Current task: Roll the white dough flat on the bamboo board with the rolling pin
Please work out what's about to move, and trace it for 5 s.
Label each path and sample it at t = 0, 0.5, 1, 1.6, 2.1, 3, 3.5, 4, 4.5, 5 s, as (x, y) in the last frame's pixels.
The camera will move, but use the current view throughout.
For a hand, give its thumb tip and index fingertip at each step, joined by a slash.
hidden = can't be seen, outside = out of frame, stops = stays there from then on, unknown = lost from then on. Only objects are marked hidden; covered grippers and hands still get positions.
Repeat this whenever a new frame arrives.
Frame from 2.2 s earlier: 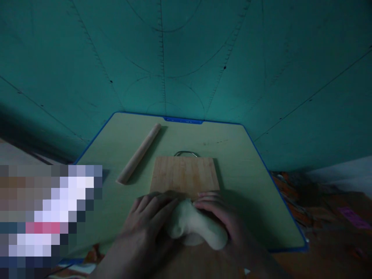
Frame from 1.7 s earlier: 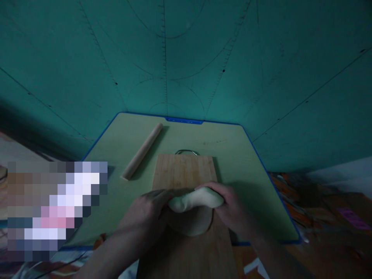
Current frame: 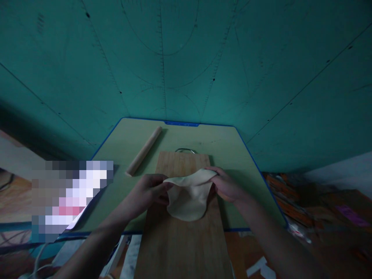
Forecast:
white dough: (188, 195) (188, 195) (185, 194) (184, 191) (184, 188) (185, 187) (186, 188) (184, 187) stops
left hand: (176, 184)/(173, 191) (177, 183)/(173, 191) (165, 179)/(163, 180) (179, 217)/(181, 214) (180, 215)/(182, 210) (184, 215)/(188, 206) (182, 215)/(182, 208) (177, 211)/(179, 210) (176, 211)/(180, 208) (175, 208)/(177, 208)
right hand: (203, 177)/(200, 169) (203, 178)/(198, 170) (213, 174)/(209, 170) (194, 211)/(193, 213) (188, 213)/(188, 213) (196, 206)/(192, 204) (195, 206)/(190, 204) (188, 205)/(187, 207) stops

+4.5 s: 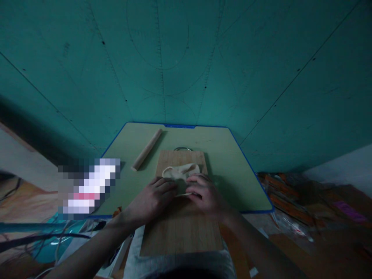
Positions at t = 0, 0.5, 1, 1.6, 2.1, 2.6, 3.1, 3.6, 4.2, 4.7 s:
left hand: (175, 197)/(179, 196) (174, 194)/(177, 195) (174, 199)/(180, 191) (171, 195)/(175, 190) (168, 193)/(172, 188) (173, 194)/(177, 191) (175, 196)/(178, 192) (176, 194)/(179, 191) (176, 192)/(178, 190) (176, 192)/(179, 187)
right hand: (187, 194)/(185, 196) (188, 192)/(186, 194) (181, 191)/(180, 194) (182, 189)/(181, 191) (183, 188)/(181, 190) (183, 191)/(181, 190) (184, 189)/(181, 191) (185, 188)/(182, 188) stops

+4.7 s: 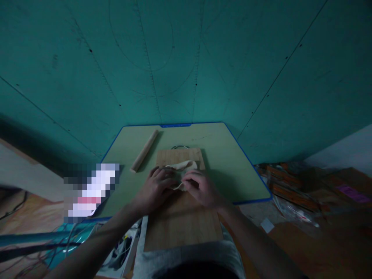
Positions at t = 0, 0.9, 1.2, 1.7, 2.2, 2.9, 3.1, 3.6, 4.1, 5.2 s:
white dough: (180, 173) (180, 173) (180, 173) (180, 176) (180, 177) (175, 183) (177, 183) (177, 186) (181, 182) (178, 178)
left hand: (175, 190)/(178, 184) (174, 188)/(179, 185) (174, 188)/(181, 184) (168, 172)/(168, 167) (174, 173)/(174, 170) (160, 189)/(166, 182) (160, 189)/(166, 184) (160, 189)/(167, 185) (160, 189)/(167, 185) (159, 192)/(170, 184)
right hand: (184, 183)/(182, 185) (186, 182)/(182, 184) (187, 182)/(182, 182) (184, 170)/(183, 155) (178, 176)/(176, 173) (171, 181)/(171, 183) (173, 179)/(170, 181) (175, 185)/(172, 187) (180, 181)/(175, 176) (183, 176)/(177, 177)

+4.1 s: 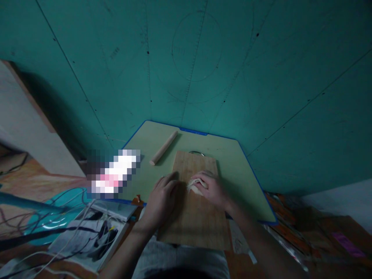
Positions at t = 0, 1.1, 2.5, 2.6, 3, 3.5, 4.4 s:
white dough: (196, 185) (193, 180) (194, 179) (194, 179) (195, 178) (196, 179) (202, 177)
right hand: (195, 184)/(191, 178) (197, 179)/(192, 180) (198, 174)/(191, 176) (199, 174)/(191, 176) (199, 173)/(192, 175) (200, 175)/(194, 178) (210, 172)/(200, 174)

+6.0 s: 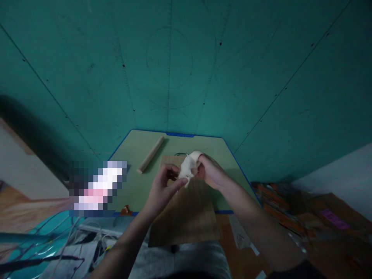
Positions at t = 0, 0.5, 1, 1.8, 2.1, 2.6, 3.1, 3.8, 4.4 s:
white dough: (189, 167) (182, 172) (184, 177) (188, 185) (189, 175) (188, 176) (169, 185) (171, 189) (180, 183)
left hand: (185, 179)/(178, 172) (184, 180)/(181, 176) (181, 182)/(189, 174) (188, 183)/(181, 178) (187, 182)/(187, 171) (175, 198)/(171, 180) unknown
right hand: (192, 156)/(190, 158) (189, 169)/(183, 167) (179, 193)/(180, 162) (183, 208)/(184, 163) (188, 166)/(184, 159) (191, 163)/(188, 165) (165, 186)/(158, 181) (170, 197)/(165, 182) (183, 188)/(175, 180)

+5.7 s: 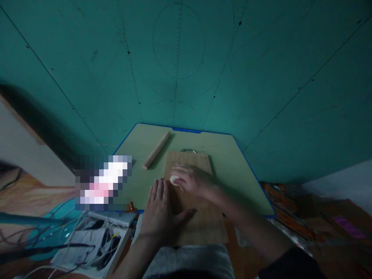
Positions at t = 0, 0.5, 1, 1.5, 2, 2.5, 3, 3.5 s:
white dough: (175, 180) (177, 188) (185, 187) (182, 178) (171, 184) (199, 180) (178, 184) (185, 191)
right hand: (174, 181)/(169, 178) (177, 192)/(173, 187) (185, 190)/(182, 188) (180, 175)/(179, 177) (168, 185)/(165, 181) (200, 185)/(195, 176) (177, 189)/(170, 181) (180, 196)/(175, 182)

